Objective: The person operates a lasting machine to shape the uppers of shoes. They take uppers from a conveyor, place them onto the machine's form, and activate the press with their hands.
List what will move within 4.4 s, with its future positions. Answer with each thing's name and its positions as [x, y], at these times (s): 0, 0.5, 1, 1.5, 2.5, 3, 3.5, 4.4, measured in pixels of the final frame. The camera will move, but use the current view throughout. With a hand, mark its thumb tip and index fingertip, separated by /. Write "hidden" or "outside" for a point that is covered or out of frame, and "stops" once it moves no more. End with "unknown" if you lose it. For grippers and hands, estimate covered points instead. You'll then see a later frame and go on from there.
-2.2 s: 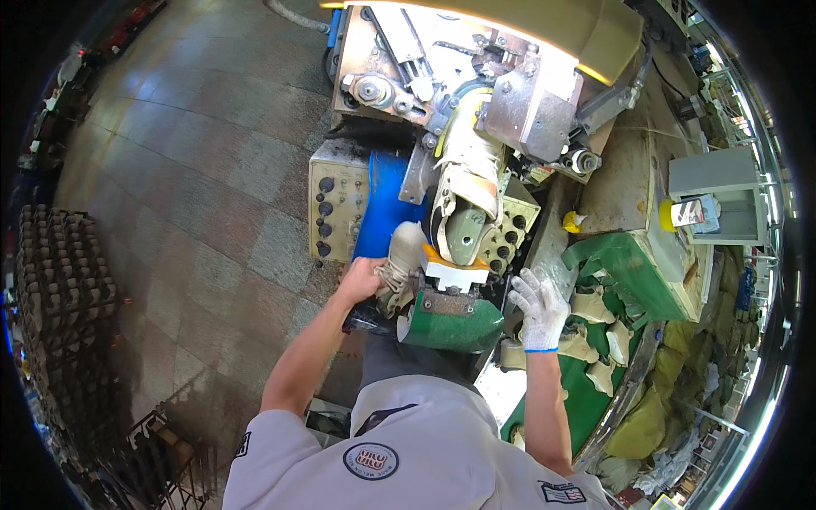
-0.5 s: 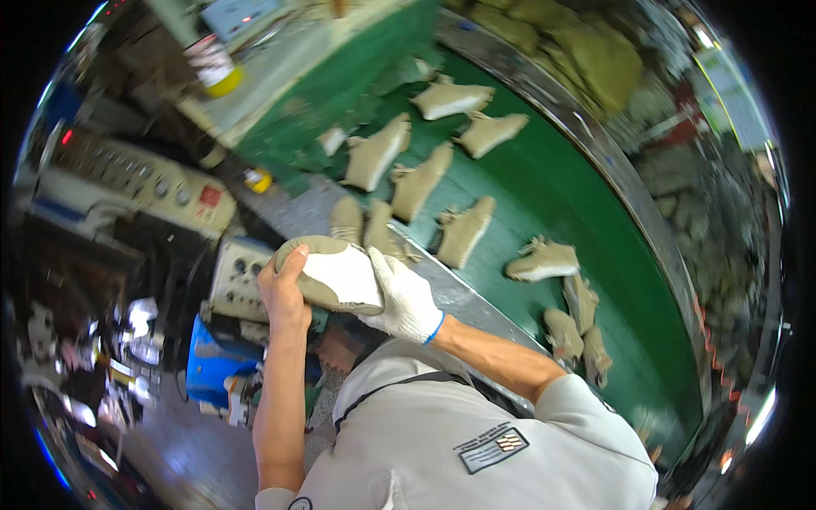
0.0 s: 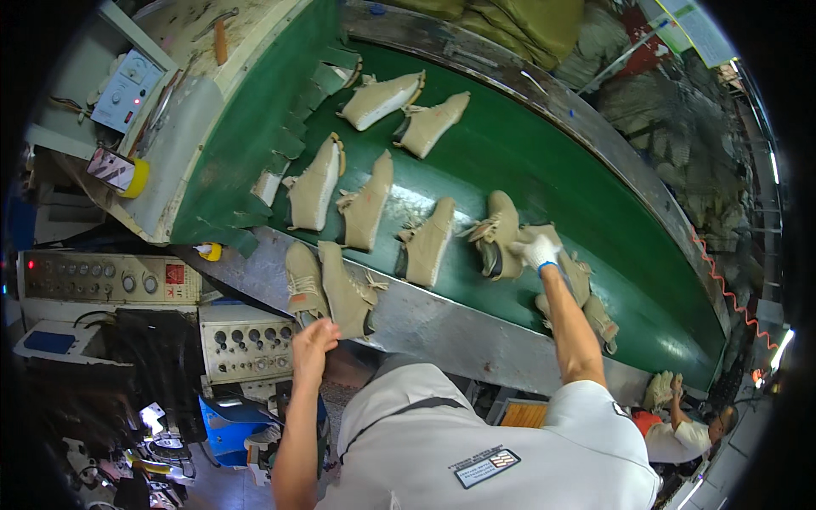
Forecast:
beige lace-up shoe: [498, 235] [479, 246] stops
beige lace-up shoe: [194, 465] [194, 465] [194, 465] hidden hidden hidden [275, 417] [211, 503]
beige lace-up shoe: [366, 203] [375, 200] [238, 333] [196, 476] [180, 471] [182, 465] [190, 471] [190, 471]
left hand: [328, 325]/[331, 321] [325, 376]/[329, 369] [206, 393]/[205, 370] [200, 455]/[200, 451] [200, 453]/[201, 438] [203, 446]/[206, 430] [289, 415]/[285, 422] outside
right hand: [514, 250]/[524, 247] [374, 194]/[382, 194] [289, 257]/[265, 286] [197, 440]/[194, 427] [184, 432]/[187, 428] [184, 426]/[188, 423] [239, 388]/[237, 372] outside/[197, 476]

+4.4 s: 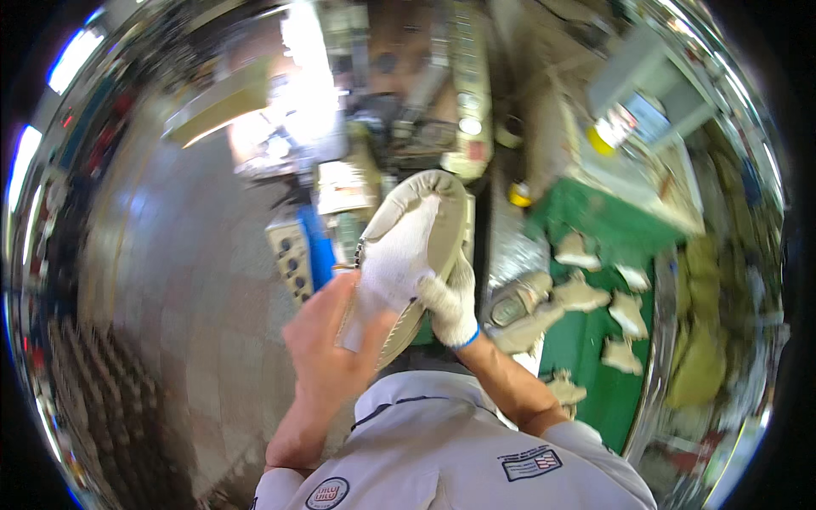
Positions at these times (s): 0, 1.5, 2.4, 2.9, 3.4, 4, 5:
beige lace-up shoe: [405, 261] [559, 406] stops
beige lace-up shoe: [344, 191] [344, 191] [344, 191] [344, 191] [344, 191] [344, 191] [337, 289]
beige lace-up shoe: [621, 357] [613, 357] [379, 225] [348, 189] [351, 195] stops
left hand: [378, 308]/[344, 272] [501, 339]/[496, 342] [345, 206]/[346, 200] [322, 186]/[319, 178] [349, 214]/[354, 205] [348, 212]/[361, 206] [362, 307]/[356, 309]
right hand: [416, 283]/[421, 233] [615, 360]/[611, 353] [404, 212]/[396, 207] [374, 180]/[365, 179] [378, 183]/[371, 183] [382, 181]/[374, 184] [473, 261]/[468, 251]

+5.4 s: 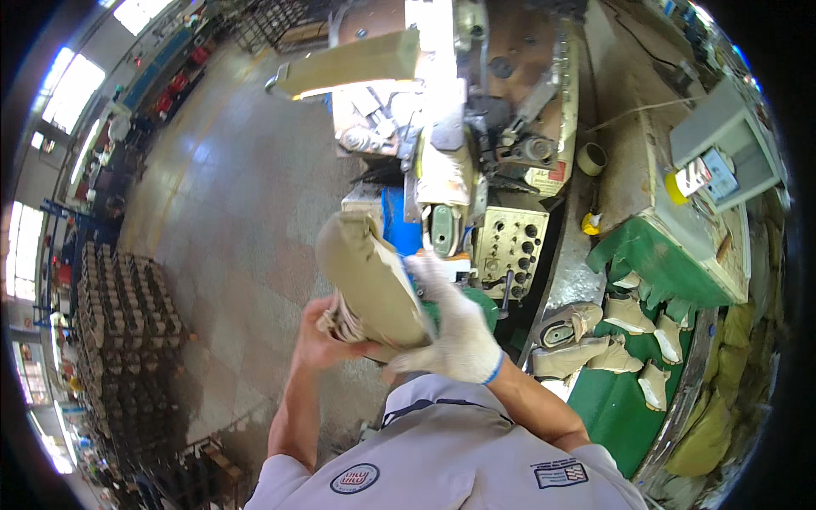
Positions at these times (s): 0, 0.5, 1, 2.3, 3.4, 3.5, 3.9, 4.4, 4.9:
beige lace-up shoe: [374, 287] [521, 316] [568, 379] [572, 386] stops
beige lace-up shoe: [615, 358] [615, 358] [615, 358] [608, 372] [462, 210] [454, 197] [446, 182] stops
left hand: [372, 344]/[369, 305] [499, 235]/[544, 267] [541, 288]/[537, 267] [534, 355]/[532, 350] [424, 193]/[421, 183] [417, 184]/[410, 171] [420, 186]/[437, 191] [425, 195]/[434, 200] [422, 187]/[438, 197]
right hand: [405, 349]/[434, 258] [524, 350]/[578, 311] [567, 381]/[575, 378] [613, 367]/[611, 366] [490, 206]/[478, 196] [482, 193]/[472, 184] [473, 179]/[460, 177] [471, 182]/[456, 184] [479, 178]/[465, 185]

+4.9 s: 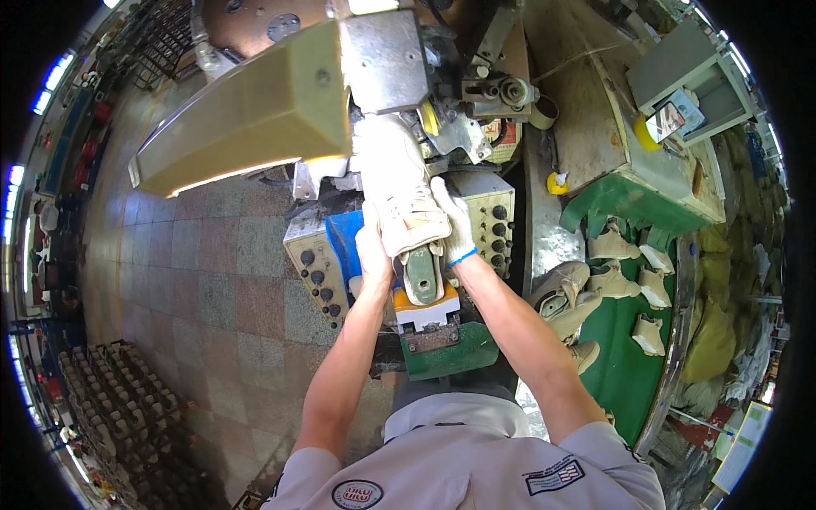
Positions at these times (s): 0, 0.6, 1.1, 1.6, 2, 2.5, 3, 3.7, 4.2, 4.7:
beige lace-up shoe: hidden [376, 299] [378, 335] [570, 373] [611, 393] [596, 412] stops
beige lace-up shoe: [612, 283] [612, 283] [612, 283] [612, 283] [612, 283] [611, 298] [633, 310] [446, 229] [404, 205] [405, 206]
left hand: [374, 210]/[394, 212] [398, 297]/[380, 297] [379, 340]/[366, 324] [514, 356]/[514, 317] [560, 351]/[553, 339] [561, 358]/[554, 348] [577, 294]/[567, 285] [379, 217]/[367, 198] [374, 216]/[389, 213] [374, 215]/[392, 218]
right hand: [440, 182]/[425, 193] [556, 286]/[541, 277] [545, 292]/[531, 274] [555, 330]/[539, 277] [624, 362]/[621, 359] [595, 287]/[592, 293] [621, 309]/[606, 296] [463, 211]/[444, 197] [431, 192]/[415, 189] [431, 186]/[417, 190]

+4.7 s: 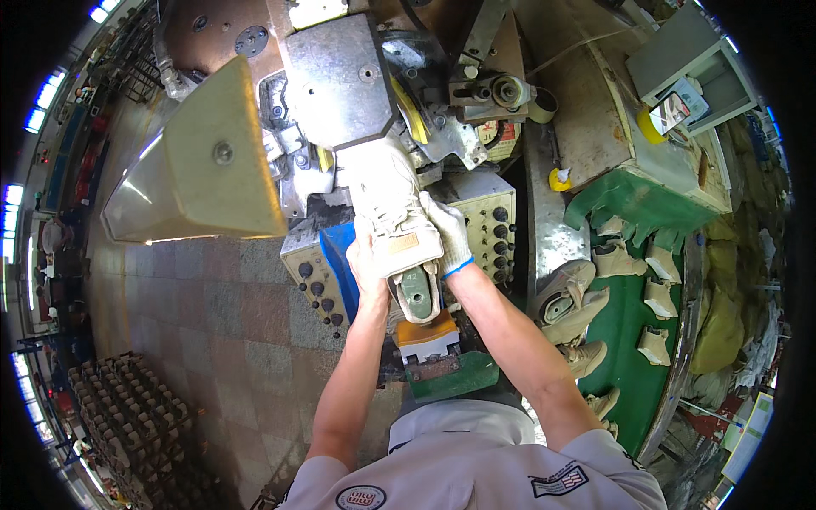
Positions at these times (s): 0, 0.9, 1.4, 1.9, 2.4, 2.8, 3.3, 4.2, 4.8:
beige lace-up shoe: hidden [394, 285] [330, 375] [542, 292] [557, 238] [562, 247] stops
beige lace-up shoe: [394, 223] [399, 247] stops
beige lace-up shoe: [654, 346] [654, 346] [654, 346] [654, 346] [654, 346] [651, 360] [656, 340] [420, 243] [394, 226]
left hand: [366, 228]/[385, 229] [406, 312]/[394, 309] [342, 419]/[323, 374] [554, 324]/[529, 282] [562, 244]/[559, 219] [546, 241]/[551, 217] [613, 285]/[606, 273] [362, 241]/[345, 215] [369, 235]/[383, 227]
right hand: [423, 195]/[409, 200] [551, 284]/[534, 270] [450, 415]/[453, 346] [526, 372]/[575, 309] [623, 364]/[617, 365] [642, 349]/[637, 356] [645, 348]/[638, 327] [448, 220]/[426, 204] [424, 204]/[410, 191]

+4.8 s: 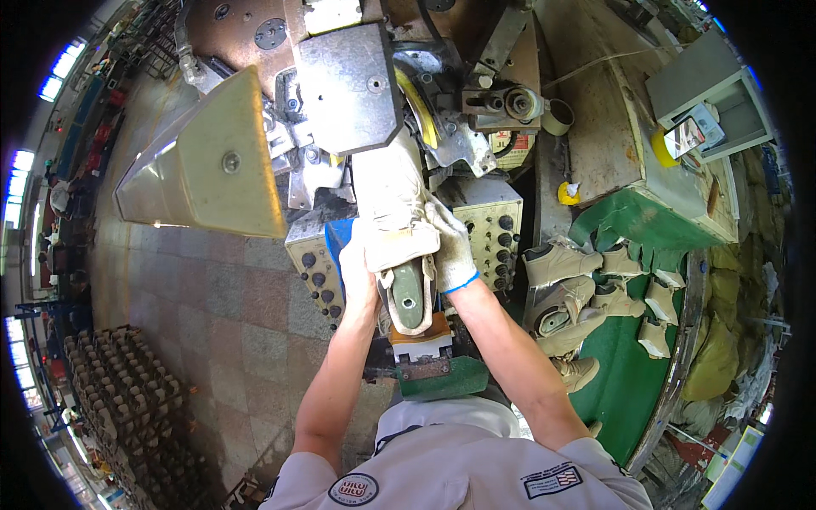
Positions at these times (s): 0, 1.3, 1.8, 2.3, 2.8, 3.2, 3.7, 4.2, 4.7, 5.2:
beige lace-up shoe: [400, 248] [400, 248] [383, 308] [365, 348] [590, 463] [641, 414] [626, 392] [606, 424] [611, 431] [616, 441]
beige lace-up shoe: [396, 227] [402, 224] [408, 245] [408, 245] [408, 245] [408, 245] [408, 245] [408, 245] [408, 245] hidden
beige lace-up shoe: [653, 339] [653, 339] [653, 339] [653, 339] [653, 339] [653, 339] [653, 339] [653, 339] [646, 354] [649, 371]
left hand: [372, 234]/[387, 226] [373, 228]/[398, 232] [403, 326]/[388, 325] [382, 360]/[368, 341] [452, 375]/[454, 354] [617, 340]/[606, 337] [628, 351]/[617, 346] [585, 361]/[574, 360] [554, 366]/[545, 370] [770, 237]/[751, 190]
right hand: [429, 208]/[417, 194] [431, 206]/[419, 211] [553, 287]/[531, 270] [527, 318]/[517, 294] [555, 365]/[517, 321] [618, 380]/[618, 332] [622, 366]/[619, 342] [609, 387]/[605, 394] [638, 343]/[633, 342] [640, 354]/[634, 342]

